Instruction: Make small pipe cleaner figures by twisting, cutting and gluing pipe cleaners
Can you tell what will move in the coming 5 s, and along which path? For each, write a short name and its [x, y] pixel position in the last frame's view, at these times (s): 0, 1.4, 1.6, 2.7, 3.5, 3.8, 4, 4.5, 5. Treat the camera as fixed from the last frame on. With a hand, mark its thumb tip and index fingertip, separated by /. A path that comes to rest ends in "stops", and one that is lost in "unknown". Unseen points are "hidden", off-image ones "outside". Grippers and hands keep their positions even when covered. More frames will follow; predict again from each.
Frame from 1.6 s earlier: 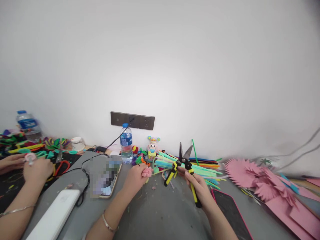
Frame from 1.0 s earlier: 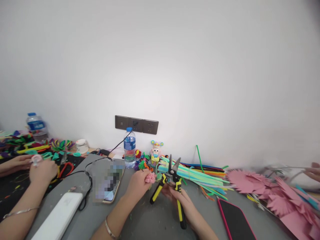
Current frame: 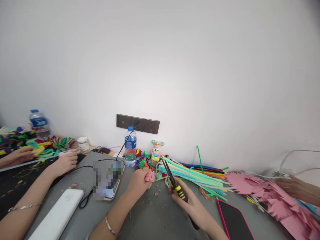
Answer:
black and yellow snips: [174, 185] [166, 189] [164, 188] [165, 185] [183, 171] [176, 177] [171, 179] [169, 183] [165, 187]
right hand: [173, 194]/[169, 179] [175, 203]/[167, 185] [172, 203]/[166, 187] [172, 193]/[173, 198] [184, 180]/[186, 192] [179, 187]/[176, 188] [174, 191]/[168, 181] [170, 195]/[169, 182] [169, 200]/[166, 185]

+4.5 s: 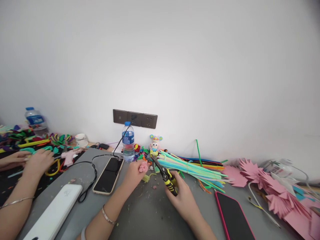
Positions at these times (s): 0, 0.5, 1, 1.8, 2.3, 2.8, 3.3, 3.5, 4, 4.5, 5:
black and yellow snips: [166, 176] [162, 180] [161, 181] [165, 177] [166, 178] [172, 173] [171, 174] [168, 174] [164, 178] stops
left hand: [146, 165]/[143, 172] [141, 170]/[146, 171] [143, 171]/[147, 172] [144, 167]/[145, 172] [146, 168]/[146, 172] [114, 185]/[112, 193] [112, 185]/[106, 191] [138, 173]/[134, 175] [147, 167]/[151, 162] [147, 169]/[151, 168] [148, 169]/[152, 170]
right hand: [167, 188]/[166, 175] [166, 192]/[164, 178] [167, 194]/[163, 180] [170, 189]/[168, 175] [170, 190]/[168, 175] [173, 182]/[175, 171] [174, 181]/[177, 168] [173, 184]/[174, 169] [169, 189]/[166, 174] stops

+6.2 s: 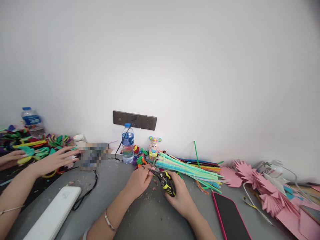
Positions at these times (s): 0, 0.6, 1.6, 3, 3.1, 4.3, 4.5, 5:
black and yellow snips: [165, 180] [165, 180] [165, 180] [164, 179] [164, 179] [167, 182] [169, 186] [184, 174]
left hand: [151, 172]/[153, 175] [152, 172]/[153, 177] [152, 172]/[153, 177] [150, 172]/[152, 175] [150, 172]/[151, 176] [153, 172]/[153, 177] [153, 176]/[155, 177] [156, 176]/[155, 177]
right hand: [170, 191]/[164, 174] [169, 192]/[163, 175] [169, 191]/[164, 174] [167, 190]/[165, 174] [167, 189]/[165, 174] [170, 187]/[171, 191] [174, 191]/[173, 196] [181, 180]/[180, 188]

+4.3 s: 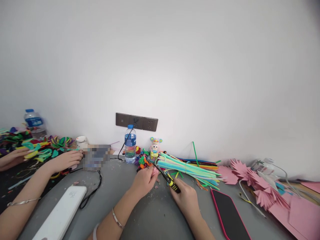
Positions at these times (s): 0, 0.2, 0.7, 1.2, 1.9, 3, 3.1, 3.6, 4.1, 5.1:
black and yellow snips: [169, 180] [171, 184] [185, 173] [181, 175] [196, 168] [174, 180] [177, 181] [184, 178] [176, 177] [171, 183]
left hand: [156, 171]/[155, 176] [156, 175]/[157, 175] [158, 174]/[158, 176] [159, 174]/[158, 174] [158, 171]/[157, 174] [159, 174]/[158, 172] [160, 174]/[158, 174] [159, 174]/[158, 174] [157, 172]/[160, 170] [157, 174]/[158, 181]
right hand: [172, 185]/[173, 189] [175, 189]/[175, 193] [182, 178]/[181, 186] [176, 179]/[177, 181] [189, 177]/[188, 168] [172, 185]/[173, 169] [173, 184]/[173, 172] [179, 181]/[178, 177] [176, 186]/[176, 174] [176, 191]/[173, 179]

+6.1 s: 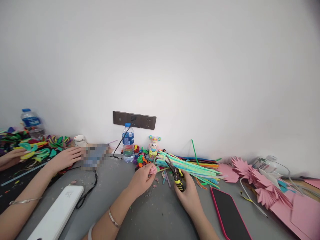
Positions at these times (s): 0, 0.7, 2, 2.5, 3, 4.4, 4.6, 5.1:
black and yellow snips: [177, 176] [173, 176] hidden [175, 180] [171, 182] [168, 181] [177, 174] [175, 176]
left hand: [154, 172]/[156, 173] [154, 167]/[156, 164] [157, 169]/[155, 175] [152, 167]/[153, 171] [154, 171]/[158, 169] [154, 170]/[156, 170] [155, 169]/[154, 172] [160, 175]/[153, 175]

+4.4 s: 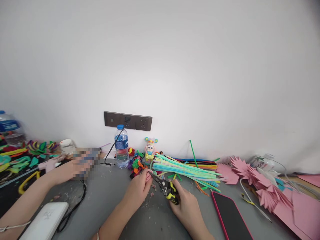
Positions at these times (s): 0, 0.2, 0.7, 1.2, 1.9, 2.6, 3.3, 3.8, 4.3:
black and yellow snips: [166, 188] [176, 180] [174, 183] [171, 185] [171, 184] [172, 189] [165, 196] [168, 191] [178, 180]
pink pipe cleaner figure with teal end: [149, 176] [149, 176] [146, 182] [142, 179] [140, 172] [138, 162] [139, 164] [143, 166] [145, 172]
left hand: [151, 178]/[153, 177] [152, 177]/[151, 180] [158, 184]/[150, 183] [150, 172]/[148, 182] [140, 161]/[138, 171] [139, 161]/[137, 157] [141, 162]/[139, 158] [143, 163]/[144, 161] [144, 164]/[144, 165]
right hand: [174, 199]/[169, 184] [176, 189]/[178, 176] [173, 190]/[175, 177] [173, 193]/[172, 179] [172, 192]/[172, 178] [175, 197]/[172, 180] [173, 206]/[163, 185] [174, 200]/[168, 182] [174, 188]/[178, 177]

